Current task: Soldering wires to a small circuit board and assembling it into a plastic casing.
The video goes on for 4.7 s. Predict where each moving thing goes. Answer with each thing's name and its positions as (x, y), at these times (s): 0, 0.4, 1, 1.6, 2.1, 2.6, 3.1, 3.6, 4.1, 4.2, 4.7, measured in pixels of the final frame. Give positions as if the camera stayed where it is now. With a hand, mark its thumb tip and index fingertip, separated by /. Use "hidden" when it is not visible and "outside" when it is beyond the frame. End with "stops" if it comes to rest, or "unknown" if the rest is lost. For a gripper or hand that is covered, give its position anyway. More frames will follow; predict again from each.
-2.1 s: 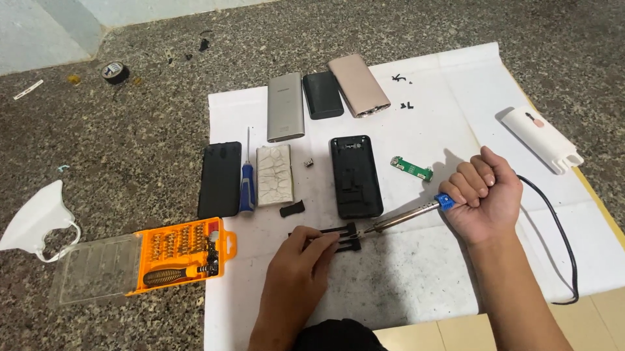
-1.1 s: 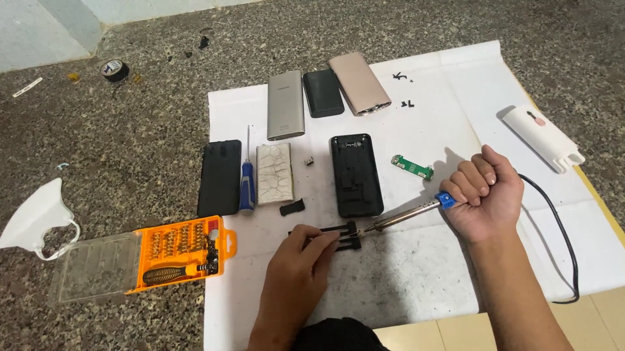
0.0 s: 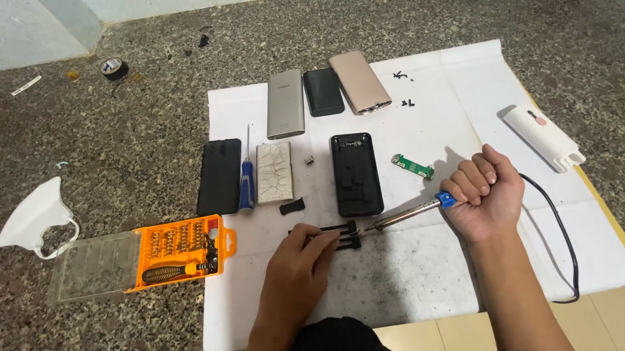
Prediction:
right hand: (483, 149)/(493, 184) (483, 150)/(493, 183) (483, 149)/(494, 183) (487, 150)/(494, 185) (496, 149)/(496, 184) (494, 149)/(495, 185) (507, 153)/(505, 184) (497, 148)/(497, 184) stops

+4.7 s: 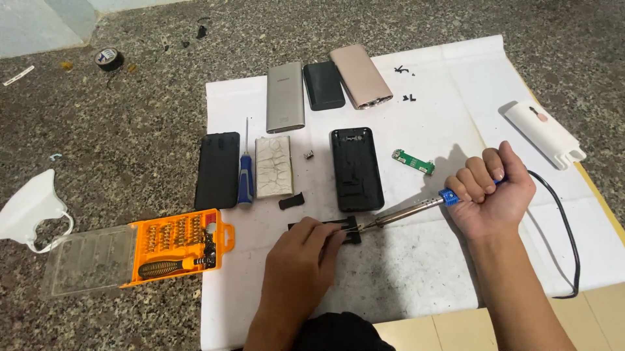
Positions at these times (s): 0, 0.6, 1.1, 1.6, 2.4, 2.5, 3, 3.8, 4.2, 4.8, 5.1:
black multi-connector cable assembly: (344, 229) (326, 233) (326, 233) (326, 233) (326, 233) (326, 233) (326, 233) (326, 230) (290, 222) (304, 219) (300, 218)
metal tweezers: (339, 232) (290, 222) (281, 241) (305, 237) (257, 263) (258, 264) (285, 282) (304, 252) (273, 242) (334, 237) (262, 246)
left hand: (340, 236)/(337, 228) (298, 224)/(293, 220) (285, 248)/(277, 233) (306, 243)/(302, 232) (263, 262)/(259, 255) (264, 263)/(261, 258) (291, 279)/(295, 275) (305, 252)/(313, 248) (280, 245)/(280, 238) (322, 251)/(326, 242) (269, 253)/(263, 241)

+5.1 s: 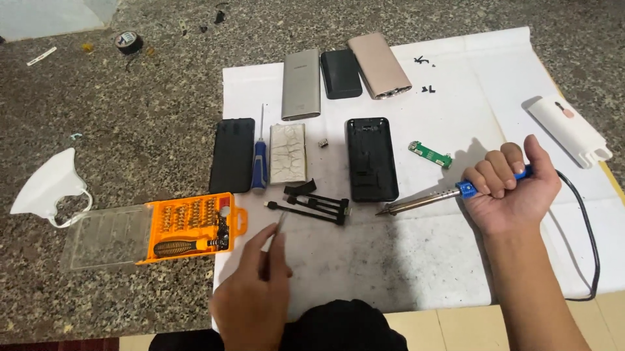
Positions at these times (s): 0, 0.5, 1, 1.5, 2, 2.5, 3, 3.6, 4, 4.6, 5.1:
blue-handled soldering iron: (461, 190) (461, 191) (462, 190) (461, 191) (462, 192) (461, 191) (461, 192) (459, 191) (451, 198) stops
black multi-connector cable assembly: (314, 207) (317, 207) (320, 195) (330, 227) (327, 225) (333, 225) (326, 216) stops
metal tweezers: (275, 232) (319, 218) (303, 201) (257, 224) (268, 213) (336, 218) (323, 218) (333, 223) stops
left hand: (282, 239)/(276, 227) (338, 223)/(317, 235) (331, 199)/(303, 212) (301, 222)/(278, 237) (302, 219)/(272, 235) (332, 227)/(327, 213) (335, 223)/(335, 217) (326, 230)/(333, 217) (318, 234)/(331, 217) (320, 235)/(331, 217) (323, 235)/(332, 218)
right hand: (525, 140)/(520, 176) (524, 141)/(521, 177) (528, 141)/(522, 176) (527, 141)/(522, 175) (525, 140)/(521, 175) (522, 141)/(519, 176) (521, 141)/(520, 176) (524, 139)/(517, 176) (522, 149)/(506, 186) stops

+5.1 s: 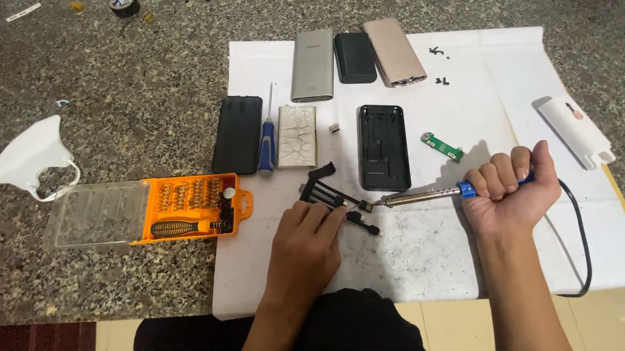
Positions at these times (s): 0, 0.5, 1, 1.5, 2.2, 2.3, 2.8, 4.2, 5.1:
left hand: (333, 222)/(344, 205) (339, 222)/(346, 206) (347, 220)/(348, 205) stops

